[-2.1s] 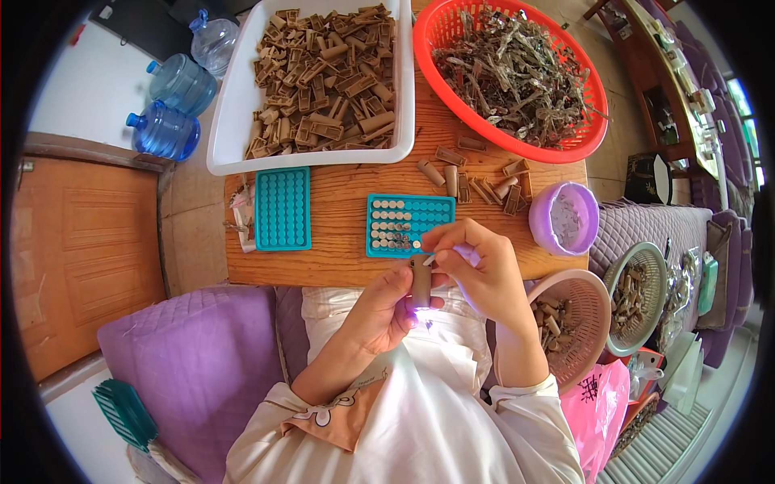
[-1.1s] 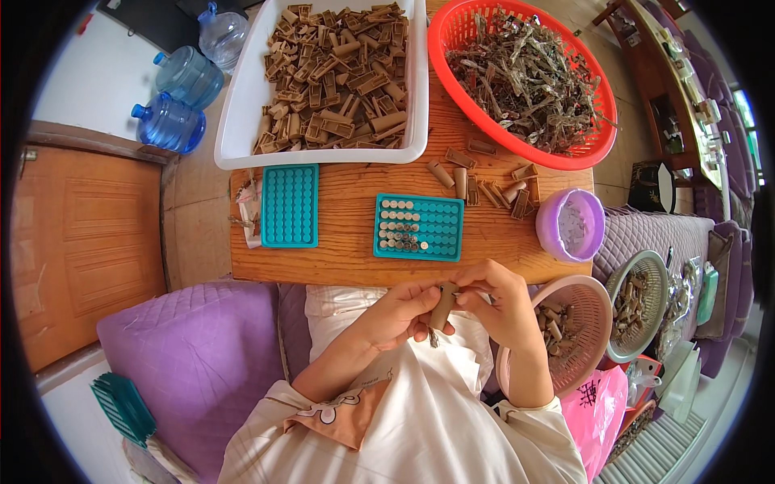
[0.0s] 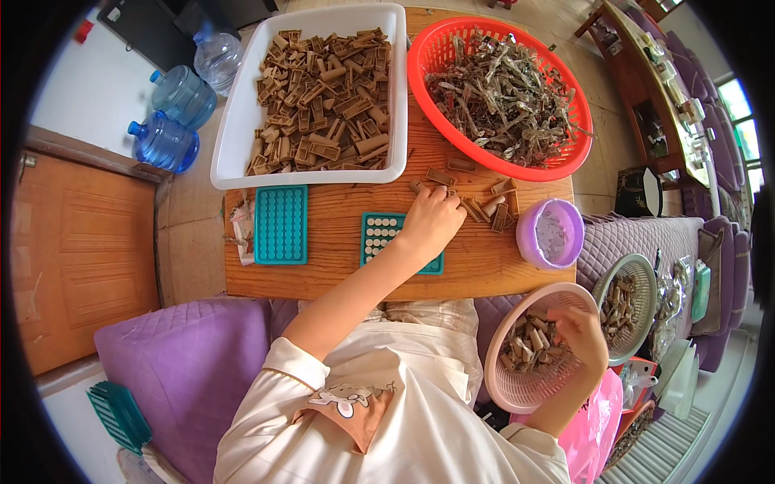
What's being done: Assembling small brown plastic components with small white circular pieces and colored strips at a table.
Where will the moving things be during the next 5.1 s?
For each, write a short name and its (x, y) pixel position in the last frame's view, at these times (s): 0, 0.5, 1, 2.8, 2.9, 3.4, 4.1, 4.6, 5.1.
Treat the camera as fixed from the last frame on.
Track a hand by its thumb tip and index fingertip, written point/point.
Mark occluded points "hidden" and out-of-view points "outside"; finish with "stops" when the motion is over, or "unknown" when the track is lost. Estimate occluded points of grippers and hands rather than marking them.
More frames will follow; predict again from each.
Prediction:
brown plastic casing half: hidden hidden (431, 267) (351, 278) (337, 278) (327, 285) (348, 273) (347, 298) (356, 320)
wired light strip with circuit board: hidden hidden (573, 82) (392, 265) (383, 267) (383, 270) (382, 323) (382, 301) (392, 324)
left hand: (447, 216)/(450, 214) (455, 204)/(460, 201) (433, 263)/(445, 257) (387, 273)/(386, 262) (368, 271)/(370, 261) (348, 282)/(352, 268) (374, 271)/(376, 266) (390, 310)/(384, 297) (398, 339)/(390, 317)
right hand: (562, 324)/(555, 316) (540, 90)/(549, 98) (584, 67)/(585, 62) (419, 266)/(414, 251) (408, 285)/(401, 260) (401, 287)/(401, 269) (423, 325)/(419, 323) (410, 324)/(409, 324) (432, 339)/(428, 335)

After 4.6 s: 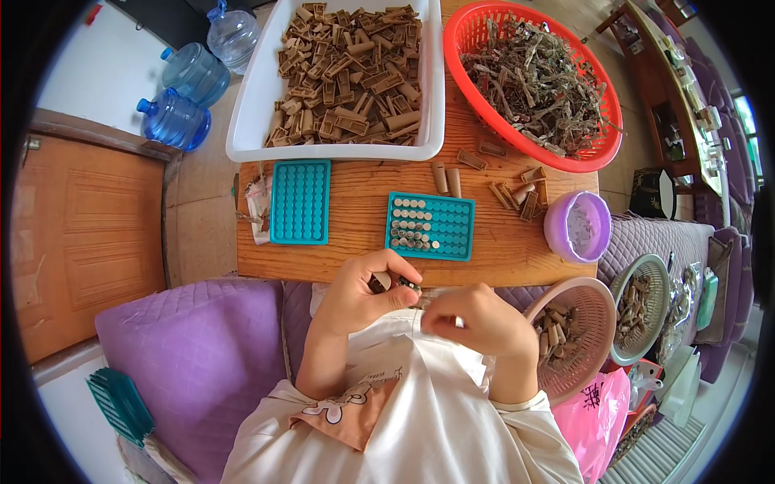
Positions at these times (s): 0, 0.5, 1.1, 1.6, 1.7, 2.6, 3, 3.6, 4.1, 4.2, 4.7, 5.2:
brown plastic casing half: (380, 283) (392, 308) (413, 301) (406, 295) (406, 295) (394, 284) (405, 264) (400, 260) (391, 255) (390, 253) (401, 259) (378, 273)
wired light strip with circuit board: (413, 287) (424, 313) (428, 310) (423, 297) (420, 296) (421, 287) (414, 272) (405, 262) (395, 258) (394, 258) (404, 262) (379, 273)
left hand: (423, 297)/(415, 283) (431, 329)/(424, 304) (421, 316)/(423, 316) (422, 307)/(417, 284) (423, 307)/(421, 282) (418, 293)/(408, 268) (380, 263)/(398, 237) (407, 276)/(412, 244) (384, 256)/(392, 231) (375, 247)/(389, 225) (403, 266)/(406, 242) (374, 267)/(378, 246)
right hand: (441, 313)/(440, 313) (463, 329)/(460, 325) (422, 323)/(426, 299) (421, 313)/(434, 289) (420, 312)/(432, 289) (429, 293)/(434, 274) (424, 286)/(430, 281) (423, 282)/(417, 272) (418, 276)/(421, 251) (412, 277)/(416, 247) (404, 270)/(409, 243) (438, 223)/(438, 203)

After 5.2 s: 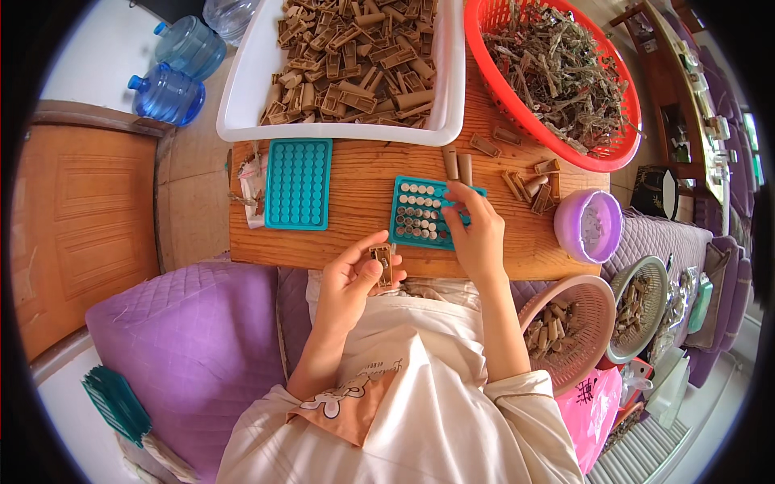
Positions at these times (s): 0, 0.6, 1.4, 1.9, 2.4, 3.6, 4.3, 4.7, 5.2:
brown plastic casing half: (381, 265) (400, 269) (402, 275) (402, 279) (398, 277) (411, 267) (422, 252) (420, 260) (412, 266)
brown plastic cover half: (484, 145) (484, 145) (484, 145) (484, 145) (484, 145) (482, 144) (453, 249) (437, 261) (414, 277)
wired light strip with circuit board: (383, 265) (392, 267) (405, 271) (404, 271) (403, 271) hidden (425, 225) (426, 222) (450, 237)
silver button battery: (447, 206) (407, 262) (402, 265) hidden hidden hidden hidden hidden hidden
silver button battery: (444, 236) (444, 236) (444, 238) (404, 271) (397, 270) hidden hidden hidden hidden
silver button battery: hidden hidden hidden hidden (439, 222) (412, 265) (423, 250) hidden hidden
left hand: (378, 260)/(382, 235) (397, 268)/(405, 244) (402, 270)/(411, 256) (402, 274)/(414, 260) (399, 272)/(410, 260) (414, 270)/(423, 250) (413, 257)/(419, 222) (426, 279)/(424, 234) (428, 295)/(428, 253)
right hand: (446, 211)/(448, 191) (419, 261)/(420, 248) (451, 242)/(446, 228) (425, 271)/(425, 260) (445, 225)/(446, 217) (486, 180)/(484, 165) (443, 277)/(458, 242) (433, 279)/(444, 256) (409, 288)/(426, 270)

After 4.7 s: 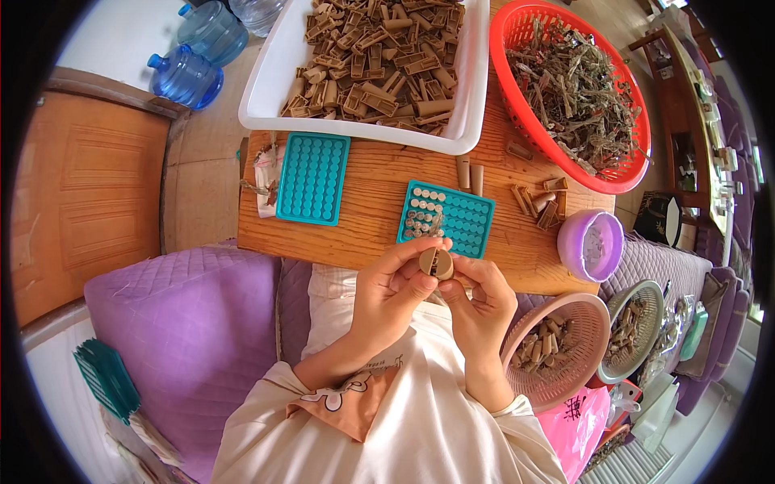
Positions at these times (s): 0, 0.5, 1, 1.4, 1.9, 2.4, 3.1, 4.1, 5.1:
brown plastic casing half: (429, 263) (419, 267) (412, 262) (393, 245) (423, 247) (446, 268) (446, 282) (514, 313) hidden
brown plastic cover half: (443, 265) (421, 279) (422, 266) (404, 251) (427, 251) (453, 273) (450, 285) (520, 316) hidden
wired light strip with circuit board: (437, 226) (458, 242) hidden hidden hidden (440, 322) (428, 322) (478, 323) hidden
small clear plastic tab: hidden hidden hidden hidden (608, 247) (466, 251) hidden hidden hidden
left hand: (433, 281)/(435, 238) (434, 295)/(437, 256) (400, 253)/(425, 243) (370, 234)/(410, 228) (402, 240)/(422, 222) (423, 249)/(458, 250) (437, 262)/(457, 262) (507, 288)/(514, 277) (538, 232)/(535, 221)
right hand: (438, 282)/(451, 261) (414, 289)/(432, 272) (424, 291)/(429, 275) (594, 236)/(600, 230) (610, 248)/(608, 243) (481, 256)/(483, 242) (465, 274)/(465, 272) (529, 316)/(532, 299) (622, 124)/(632, 116)

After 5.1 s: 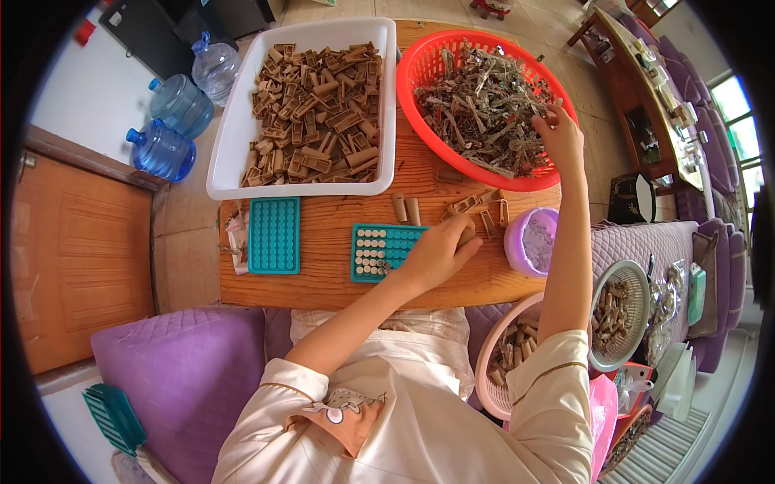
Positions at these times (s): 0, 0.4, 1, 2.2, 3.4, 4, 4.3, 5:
brown plastic casing half: (466, 232) (418, 284) (386, 282) (364, 293) (376, 289) (378, 278) (358, 271) (333, 266)
wired light strip with circuit board: hidden (550, 100) (494, 211) (375, 295) (381, 295) (383, 283) (362, 275) (335, 268)
left hand: (473, 243)/(468, 234) (430, 283)/(438, 275) (388, 282)/(405, 265) (369, 309)/(361, 266) (374, 291)/(384, 269) (372, 276)/(380, 259) (340, 264)/(350, 249) (319, 263)/(324, 245)
right hand: (539, 117)/(549, 106) (555, 87)/(547, 79) (542, 166)/(502, 126) (381, 303)/(385, 298) (394, 303)/(385, 290) (394, 299)/(402, 275) (383, 289)/(381, 263) (357, 286)/(349, 256)

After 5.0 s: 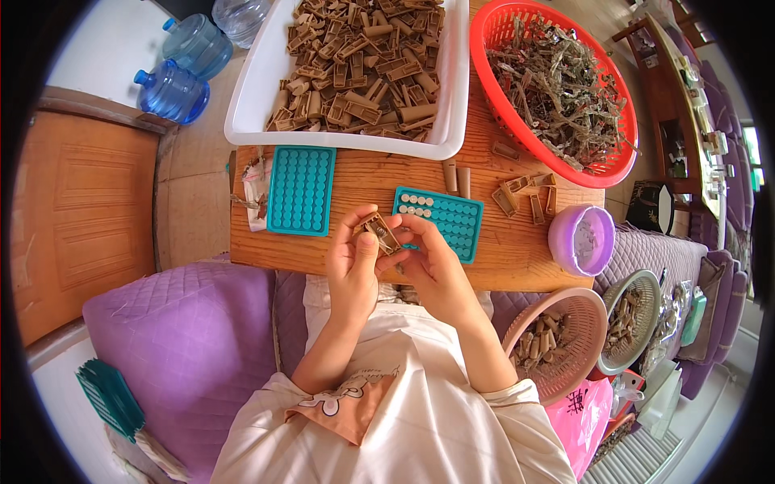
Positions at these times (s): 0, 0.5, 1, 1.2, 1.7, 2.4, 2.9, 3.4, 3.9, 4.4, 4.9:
brown plastic casing half: (380, 234) (381, 251) (370, 272) (377, 273) (387, 275) (389, 278) (384, 281) (402, 286) (394, 283) (406, 288) (425, 295)
wired light strip with circuit board: (383, 237) (383, 255) (371, 272) (379, 273) (388, 275) (386, 277) (385, 279) hidden hidden hidden hidden
silver button battery: hidden hidden hidden hidden (425, 239) (395, 271) (383, 271) hidden hidden hidden hidden
silver button battery: hidden hidden hidden hidden hidden hidden (432, 237) (407, 279) (395, 276) hidden hidden
silver button battery: hidden hidden hidden hidden hidden hidden hidden (421, 247) (421, 247) (424, 275) (426, 297)
left hand: (367, 230)/(372, 207) (380, 262)/(377, 234) (368, 272)/(366, 245) (371, 270)/(375, 245) (383, 271)/(388, 249) (388, 271)/(395, 256) (382, 273)/(391, 261) (400, 283)/(407, 266) (394, 277)/(403, 267) (403, 286)/(413, 272) (421, 301)/(430, 280)
right hand: (402, 260)/(399, 224) (387, 264)/(389, 241) (408, 263)/(415, 239) (438, 241)/(442, 224) (434, 242)/(436, 226) (415, 273)/(414, 262) (434, 240)/(441, 226) (415, 280)/(420, 273) (428, 257)/(435, 243) (434, 275)/(437, 259) (433, 298)/(439, 294)

